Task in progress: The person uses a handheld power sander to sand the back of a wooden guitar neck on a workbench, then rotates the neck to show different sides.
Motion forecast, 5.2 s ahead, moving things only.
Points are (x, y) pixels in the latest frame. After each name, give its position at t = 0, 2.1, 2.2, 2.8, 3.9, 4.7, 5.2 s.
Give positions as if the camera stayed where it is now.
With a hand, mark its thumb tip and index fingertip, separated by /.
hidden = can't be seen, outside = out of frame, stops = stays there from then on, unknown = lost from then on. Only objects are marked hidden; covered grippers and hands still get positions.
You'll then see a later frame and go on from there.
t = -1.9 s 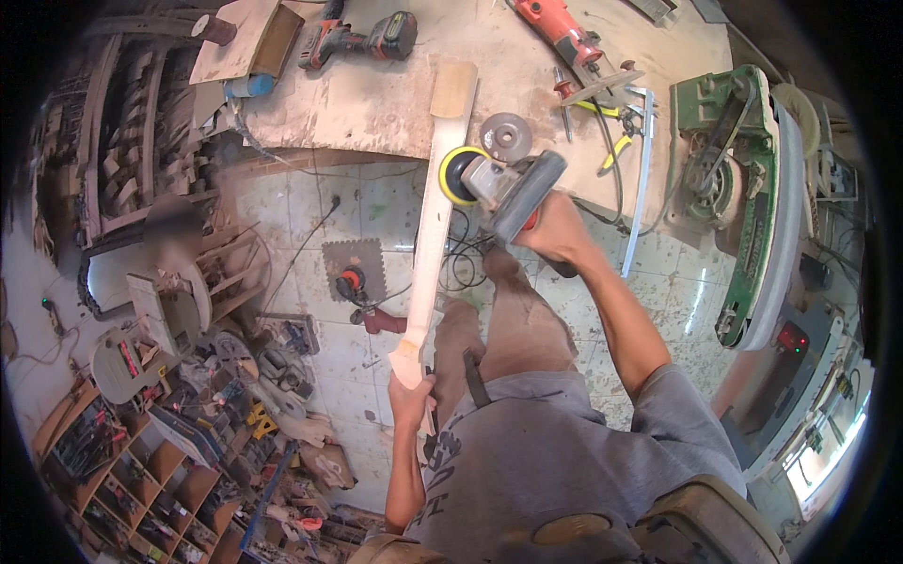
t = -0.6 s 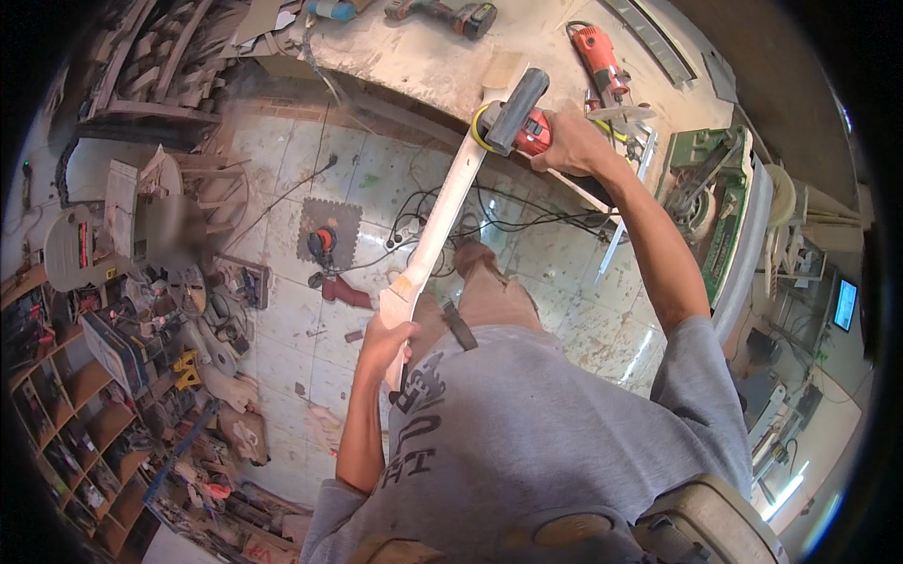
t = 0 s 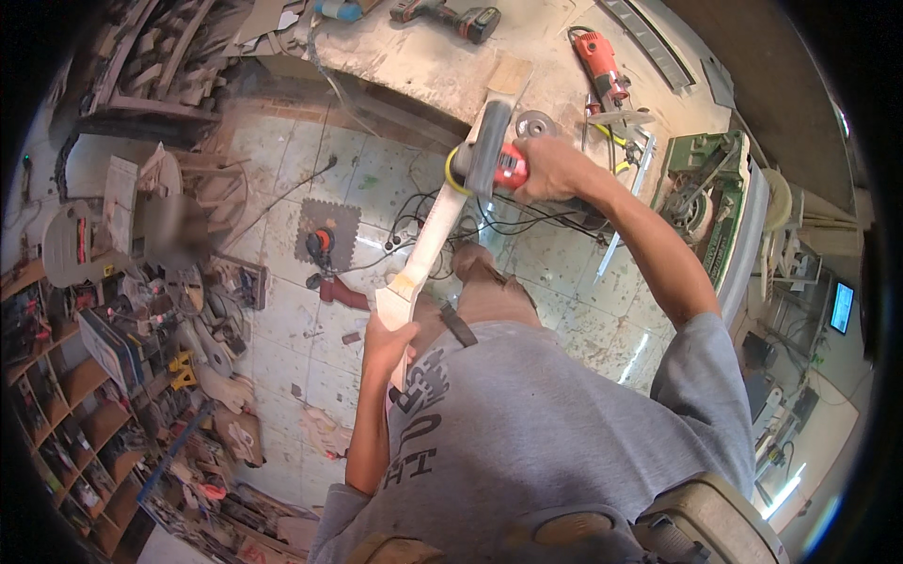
wooden guitar neck: (442, 219) (438, 218) (435, 222) (436, 212) (432, 230) (423, 229) (430, 212)
red power sander with yellow disc: (494, 162) (460, 225) (465, 215) (469, 232) (466, 216) (452, 219) (506, 122)
left hand: (417, 325)/(404, 316) (418, 322)/(408, 312) (418, 322)/(408, 312) (421, 320)/(410, 309) (418, 318)/(400, 308) (412, 312)/(382, 308) (411, 305)/(378, 303)
right hand: (527, 193)/(523, 157) (499, 246)/(501, 209) (499, 243)/(501, 207) (498, 263)/(504, 225) (497, 248)/(500, 213) (485, 250)/(482, 212) (524, 159)/(533, 143)

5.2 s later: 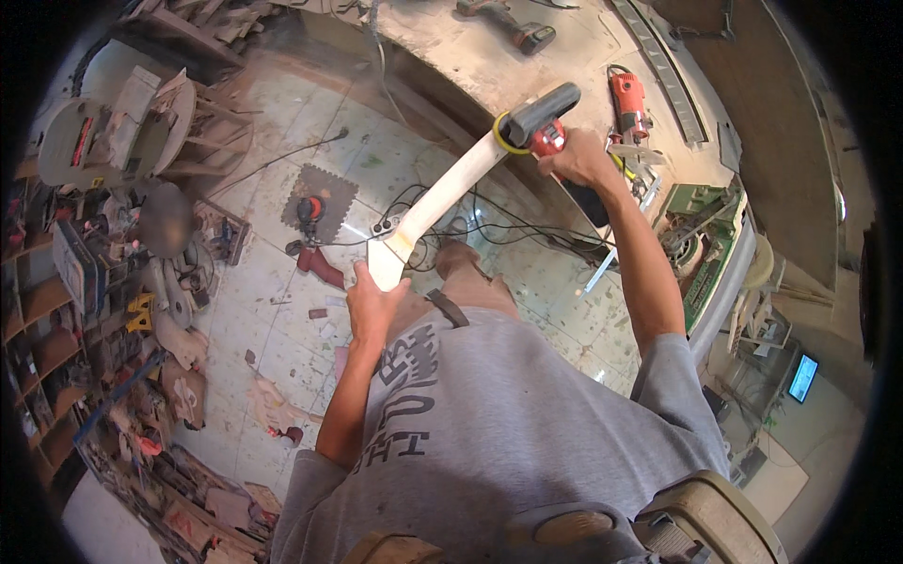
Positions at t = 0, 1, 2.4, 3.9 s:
wooden guitar neck: (444, 195) (431, 199) (451, 182) (470, 192)
red power sander with yellow disc: (538, 130) (492, 192) (527, 178) (545, 219)
left hand: (405, 281)/(371, 272) (399, 276)/(366, 273) (392, 273)/(362, 272) (389, 292)/(375, 286)
right hand: (546, 166)/(555, 155) (503, 233)/(513, 198) (535, 213)/(544, 185) (530, 238)/(538, 221)

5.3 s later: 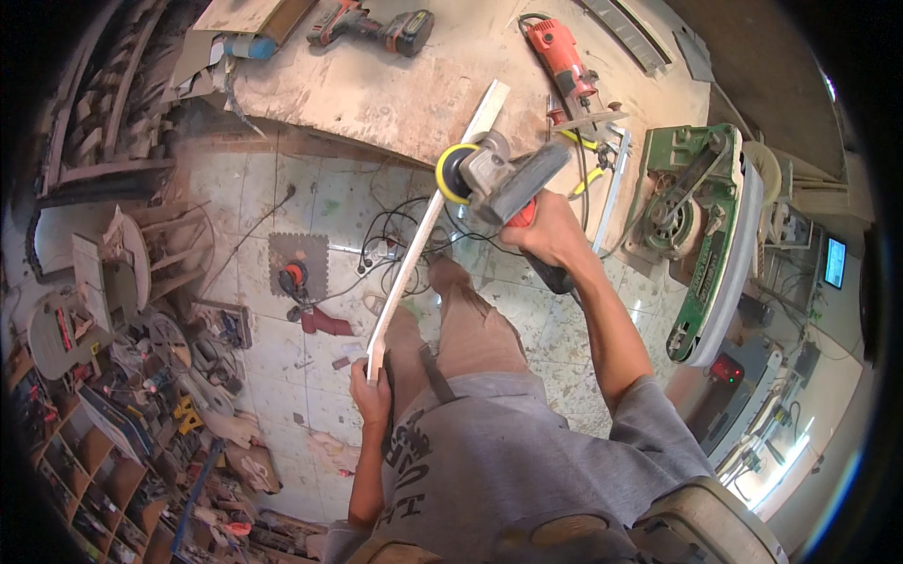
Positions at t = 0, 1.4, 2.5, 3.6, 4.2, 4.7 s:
wooden guitar neck: (429, 219) (419, 237) (412, 232) (406, 234) (404, 239) (398, 242)
red power sander with yellow disc: (508, 190) (480, 229) (478, 206) (472, 215) (469, 221) (443, 277)
right hand: (507, 238)/(519, 207) (493, 273)/(501, 226) (497, 256)/(505, 212) (491, 265)/(496, 221) (487, 270)/(488, 225) (458, 322)/(471, 273)

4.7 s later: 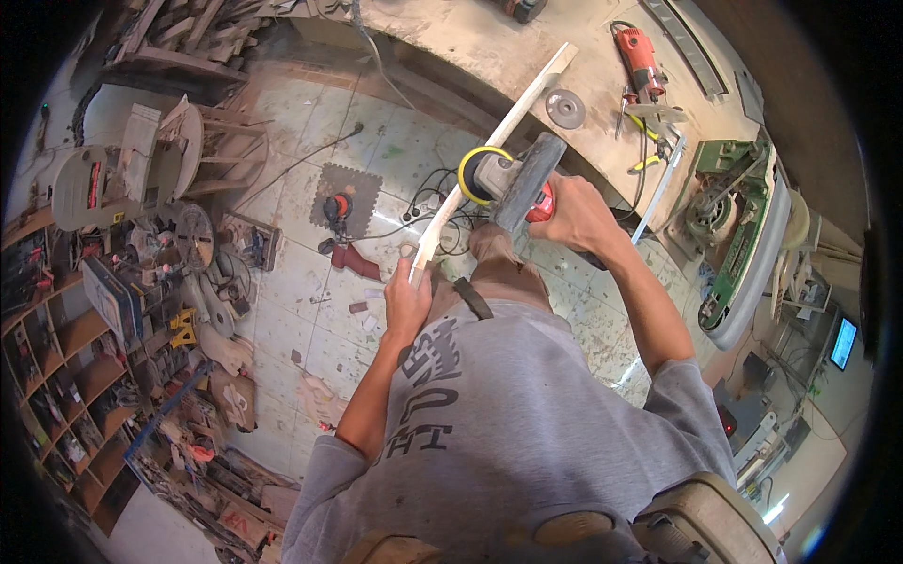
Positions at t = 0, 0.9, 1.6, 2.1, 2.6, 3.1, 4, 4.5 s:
red power sander with yellow disc: (521, 188) (488, 220) (499, 207) (557, 119) (544, 142) (555, 151) (565, 128) (560, 134)
right hand: (526, 230)/(544, 194) (502, 253)/(518, 217) (514, 240)/(524, 204) (569, 161)/(574, 129) (559, 178)/(568, 147) (554, 184)/(564, 164) (561, 158)/(574, 143) (551, 161)/(562, 151)

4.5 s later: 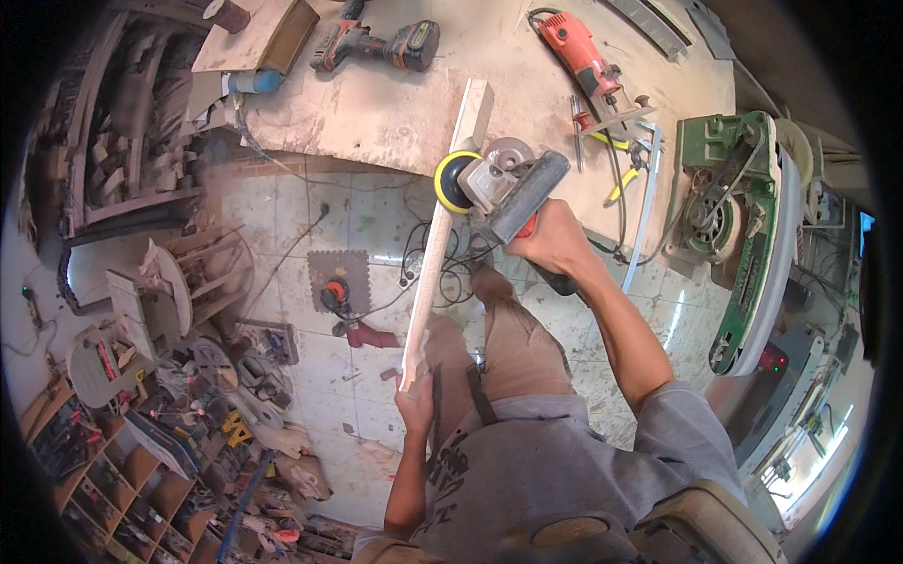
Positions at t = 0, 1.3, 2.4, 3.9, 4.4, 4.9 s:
wooden guitar neck: (437, 240) (422, 246) stops
red power sander with yellow disc: (511, 202) (477, 204) (491, 206) (496, 210) (490, 232) (493, 211)
left hand: (426, 376)/(420, 374) (422, 378)/(411, 373) (411, 376)/(412, 375) (393, 378)/(403, 379) stops
right hand: (509, 246)/(520, 219) (487, 247)/(498, 208) (491, 246)/(505, 214) (495, 248)/(502, 220) (503, 267)/(509, 234) (506, 254)/(514, 213)

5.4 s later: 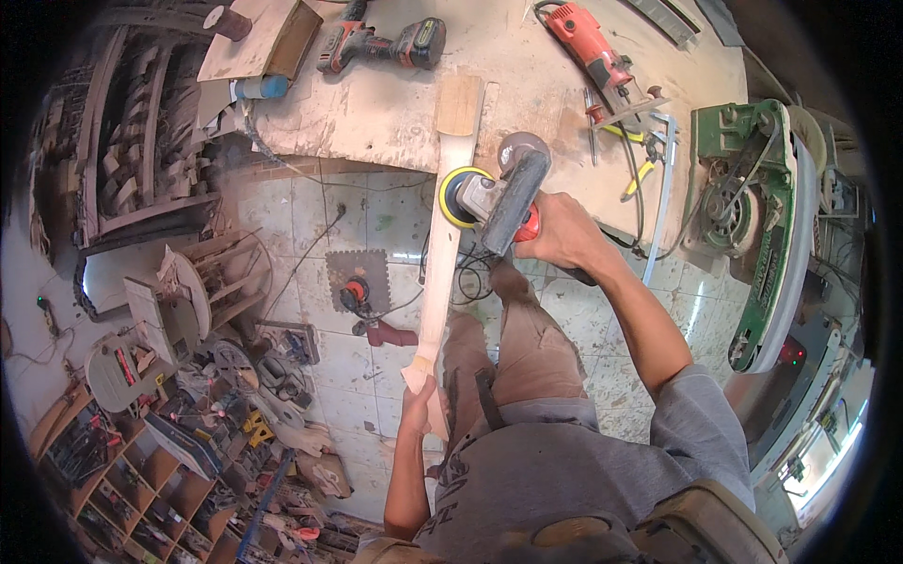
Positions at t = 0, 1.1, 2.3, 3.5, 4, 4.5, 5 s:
wooden guitar neck: (442, 251) (447, 266) (444, 290) (459, 265) (460, 261) (450, 274) (441, 287)
red power sander with yellow disc: (508, 207) (489, 265) (484, 298) (502, 325) (504, 290) (487, 320) (474, 303)
left hand: (429, 375)/(434, 378) (440, 372)/(441, 378) (452, 370)/(453, 371) (454, 362)/(462, 361) (454, 360)/(462, 359) (453, 364)/(460, 363) (451, 368)/(452, 366)
right hand: (521, 246)/(533, 211) (517, 286)/(521, 245) (512, 337)/(514, 292) (527, 346)/(529, 306) (533, 323)/(535, 284) (523, 344)/(519, 304) (513, 334)/(509, 292)

